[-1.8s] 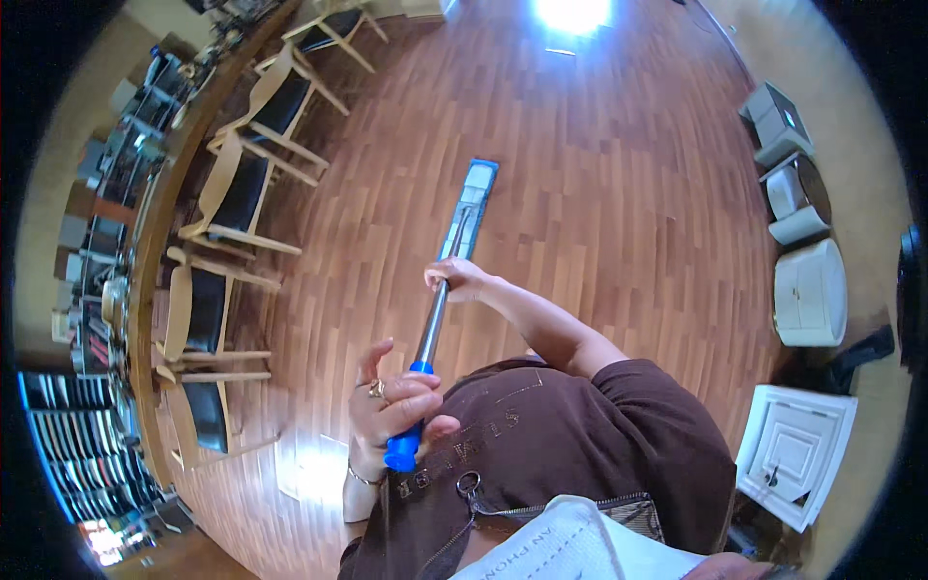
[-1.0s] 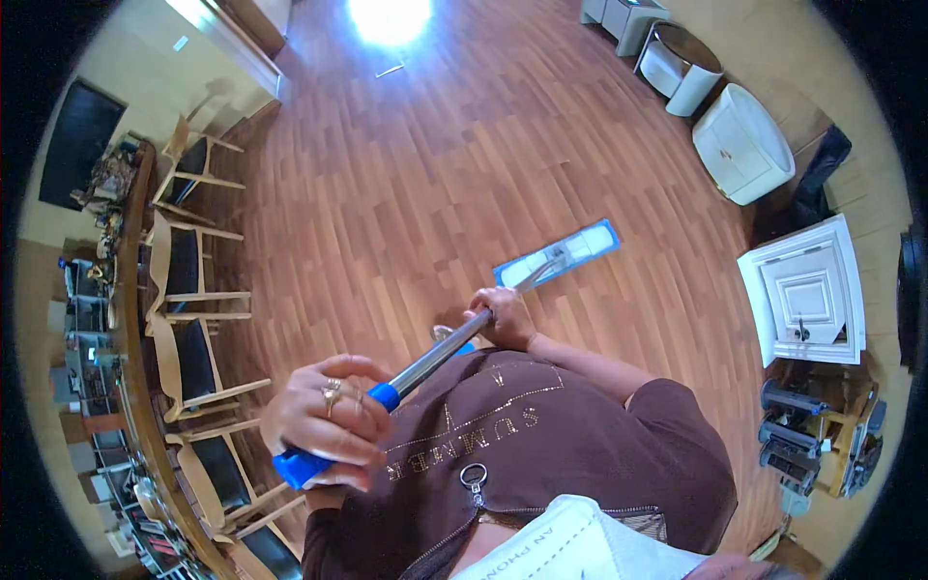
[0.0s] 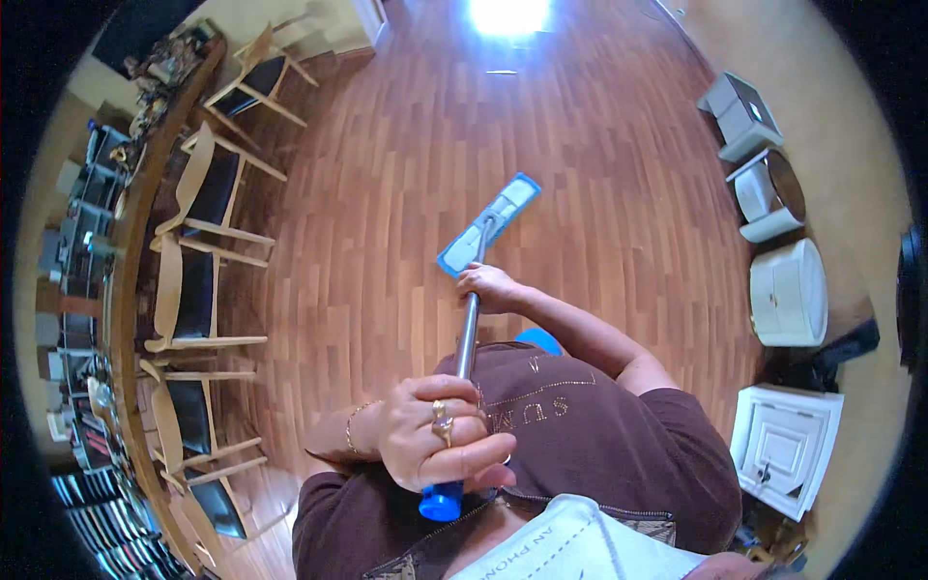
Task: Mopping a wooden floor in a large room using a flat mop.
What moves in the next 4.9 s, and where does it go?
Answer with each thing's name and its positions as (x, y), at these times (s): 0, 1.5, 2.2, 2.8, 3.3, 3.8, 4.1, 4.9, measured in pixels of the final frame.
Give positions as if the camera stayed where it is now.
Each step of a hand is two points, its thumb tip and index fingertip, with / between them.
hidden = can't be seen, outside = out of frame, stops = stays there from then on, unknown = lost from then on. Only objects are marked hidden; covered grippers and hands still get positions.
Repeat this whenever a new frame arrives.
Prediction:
blue flat mop with metal handle: (471, 312) (518, 182) (569, 178) (497, 124) (448, 109) (483, 56) (542, 51) (536, 25)
left hand: (514, 473)/(515, 441) (515, 217)/(506, 194) (567, 197)/(571, 180) (564, 120)/(557, 86) (539, 85)/(524, 58) (503, 35)/(498, 22) (519, 14)/(523, 7) outside
right hand: (470, 306)/(469, 304) (507, 204)/(508, 201) (554, 203)/(558, 198) (474, 151)/(480, 151) (432, 160)/(436, 152) (474, 94)/(480, 93) (542, 85)/(551, 90) (530, 60)/(533, 58)

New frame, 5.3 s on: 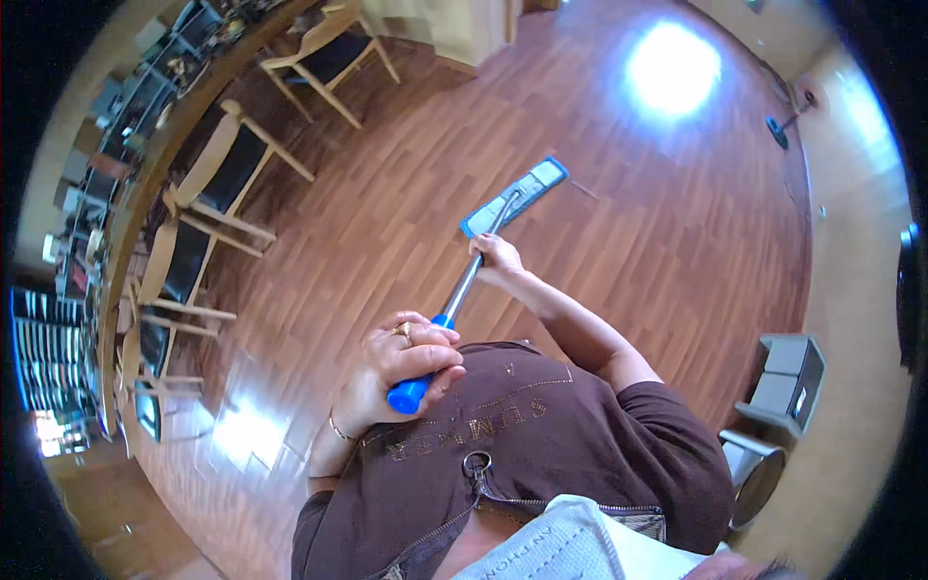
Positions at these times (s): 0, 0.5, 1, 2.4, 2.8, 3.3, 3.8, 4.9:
blue flat mop with metal handle: (470, 273) (417, 308) (508, 247) (536, 168) (535, 115) (442, 105) (404, 129) (580, 96)
left hand: (456, 375)/(453, 364) (455, 416)/(430, 405) (523, 336)/(511, 318) (443, 126)/(448, 117) (482, 94)/(485, 82) (436, 93)/(430, 68) (415, 113)/(400, 81) (546, 73)/(556, 62)
right hand: (470, 259)/(471, 256) (419, 304)/(419, 296) (498, 248)/(501, 246) (549, 200)/(555, 206) (537, 148)/(543, 147) (450, 147)/(451, 140) (415, 170)/(417, 166) (579, 129)/(581, 124)

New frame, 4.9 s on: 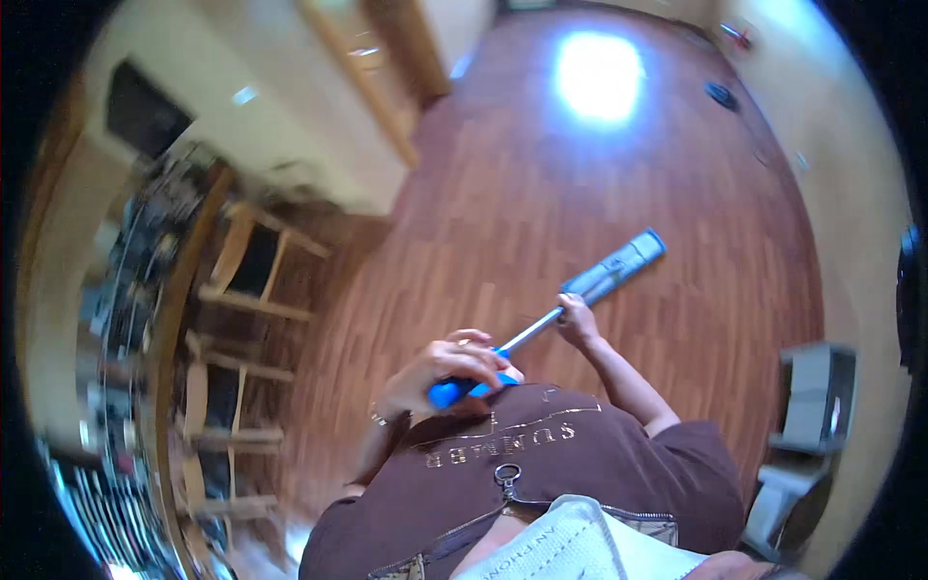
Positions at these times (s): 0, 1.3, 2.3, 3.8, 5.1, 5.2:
blue flat mop with metal handle: (547, 320) (588, 209) (482, 229) (623, 144) (562, 82) (548, 78)
left hand: (487, 414)/(497, 388) (542, 186)/(547, 176) (570, 194)/(551, 161) (596, 112)/(605, 106) (572, 48)/(572, 42) (570, 42)/(567, 33)
right hand: (557, 314)/(558, 306) (589, 242)/(592, 243) (472, 279)/(465, 280) (609, 180)/(611, 177) (557, 122)/(553, 113) (539, 119)/(535, 112)

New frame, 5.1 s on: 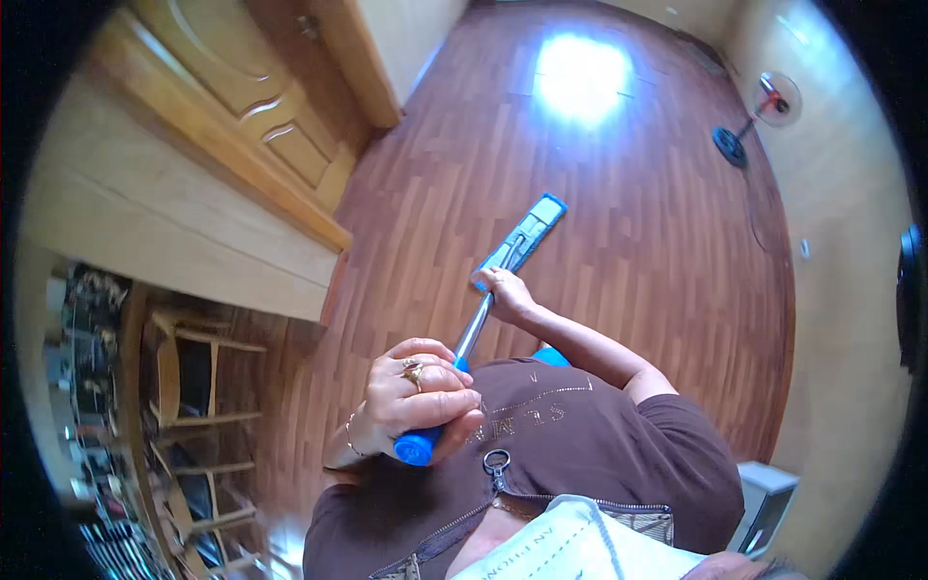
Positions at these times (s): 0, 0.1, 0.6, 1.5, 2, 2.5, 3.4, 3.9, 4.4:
blue flat mop with metal handle: (483, 309) (454, 306) (433, 323) (520, 219) (583, 241) (608, 232) (643, 159) (616, 123) (533, 90)
left hand: (474, 419)/(475, 411) (471, 400)/(466, 386) (544, 370)/(514, 344) (534, 287)/(530, 260) (525, 275)/(551, 254) (586, 224)/(586, 212) (619, 196)/(634, 179) (603, 161)/(607, 159) (530, 120)/(525, 118)
right hand: (484, 304)/(479, 284) (454, 303)/(448, 288) (427, 335)/(428, 329) (518, 229)/(514, 223) (577, 263)/(581, 248) (587, 259)/(588, 235) (703, 173)/(718, 172) (658, 112)/(669, 110) (577, 80)/(579, 72)

